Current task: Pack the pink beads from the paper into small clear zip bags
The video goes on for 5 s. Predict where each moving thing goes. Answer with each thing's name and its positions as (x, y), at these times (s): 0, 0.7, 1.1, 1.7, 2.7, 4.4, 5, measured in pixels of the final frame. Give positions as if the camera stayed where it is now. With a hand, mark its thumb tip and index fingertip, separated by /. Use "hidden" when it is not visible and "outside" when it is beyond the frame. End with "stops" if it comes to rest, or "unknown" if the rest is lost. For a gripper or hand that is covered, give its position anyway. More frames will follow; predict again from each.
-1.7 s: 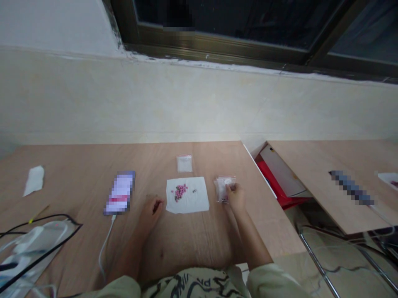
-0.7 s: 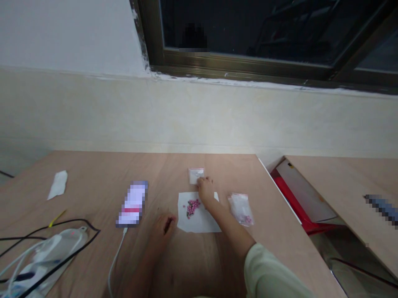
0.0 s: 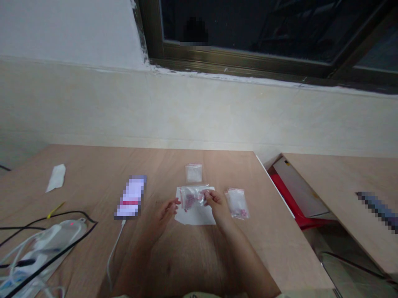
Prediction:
small clear zip bag: (193, 197) (185, 229) (180, 229) (181, 223) (178, 214) (174, 208) (172, 203)
left hand: (174, 207)/(178, 203) (184, 226)/(182, 231) (173, 225)/(174, 219) (183, 235)/(184, 212) (181, 222)/(177, 205) (167, 209)/(172, 205) (160, 202)/(167, 202)
right hand: (206, 193)/(201, 194) (185, 221)/(185, 231) (185, 228)/(185, 233) (189, 215)/(188, 224) (187, 207)/(186, 206) (189, 207)/(186, 209) (198, 199)/(195, 198)

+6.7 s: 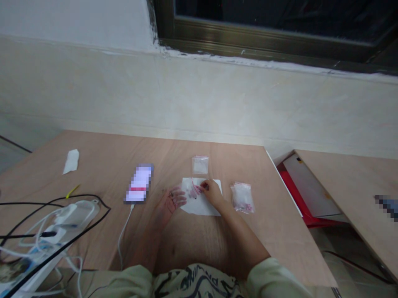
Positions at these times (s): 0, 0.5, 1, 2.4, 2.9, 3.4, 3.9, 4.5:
small clear zip bag: (185, 191) (187, 196) (187, 196) (187, 196) (186, 194) (187, 194) (187, 191) (189, 199)
left hand: (172, 188)/(180, 189) (178, 198)/(182, 195) (182, 195)/(184, 190) (177, 199)/(179, 197) (180, 195)/(181, 193) (178, 198)/(180, 195) (175, 193)/(178, 191) (180, 202)/(182, 197)
right hand: (201, 188)/(200, 187) (202, 190)/(202, 188) (196, 191)/(194, 190) (204, 186)/(204, 186) (195, 190)/(191, 192) (202, 190)/(201, 188) (202, 191)/(200, 191) (199, 192)/(199, 192)

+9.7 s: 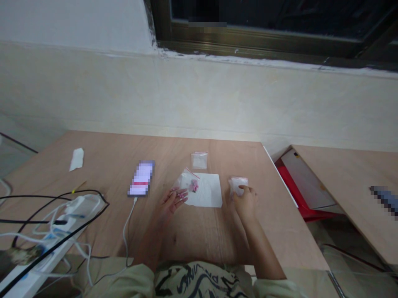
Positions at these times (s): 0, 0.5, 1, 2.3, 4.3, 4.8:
small clear zip bag: (186, 185) (193, 183) (195, 188) (194, 197) (200, 159) (200, 159)
left hand: (178, 193)/(179, 190) (183, 192)/(184, 189) (188, 200)/(188, 191) (189, 192)/(190, 194) (176, 193)/(177, 190) (176, 193)/(177, 190)
right hand: (236, 191)/(240, 187) (211, 180)/(209, 181) (207, 178)/(206, 182) (194, 189)/(194, 191) (237, 187)/(241, 183) (254, 185)/(251, 183)

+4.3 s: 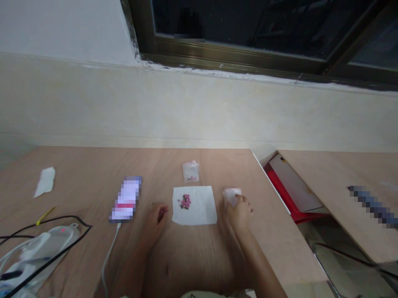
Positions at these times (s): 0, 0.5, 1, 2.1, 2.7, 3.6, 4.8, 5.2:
small clear zip bag with pink beads: (232, 197) (236, 203) (238, 200) (196, 217) (196, 223) (231, 199) (235, 202) (235, 202)
left hand: (168, 213)/(168, 209) (167, 213)/(168, 209) (167, 213)/(168, 209) (183, 218)/(186, 216) (182, 224)/(184, 225) (171, 216)/(173, 216) (169, 215)/(170, 216) (168, 215)/(169, 214)
right hand: (232, 200)/(235, 195) (249, 198)/(245, 195) (251, 194)/(248, 192) (205, 212)/(202, 216) (204, 220)/(203, 225) (225, 195)/(226, 190) (199, 175)/(197, 175) (201, 181)/(199, 179)

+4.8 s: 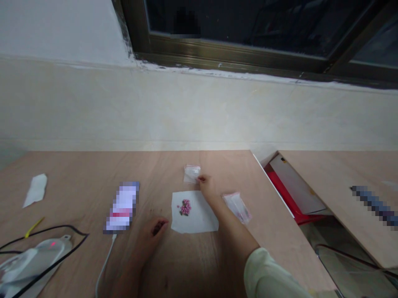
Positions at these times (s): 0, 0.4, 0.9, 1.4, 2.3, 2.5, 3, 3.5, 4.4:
small clear zip bag: (192, 174) (193, 177) (193, 175) (191, 190) (184, 237) (180, 232) (184, 241) (182, 244) (185, 237)
left hand: (168, 224)/(169, 224) (167, 223)/(168, 222) (167, 224)/(168, 223) (169, 215)/(170, 207) (177, 237)/(172, 242) (179, 236)/(174, 241) (183, 243)/(179, 244) (182, 246)/(179, 247) (176, 237)/(179, 232)

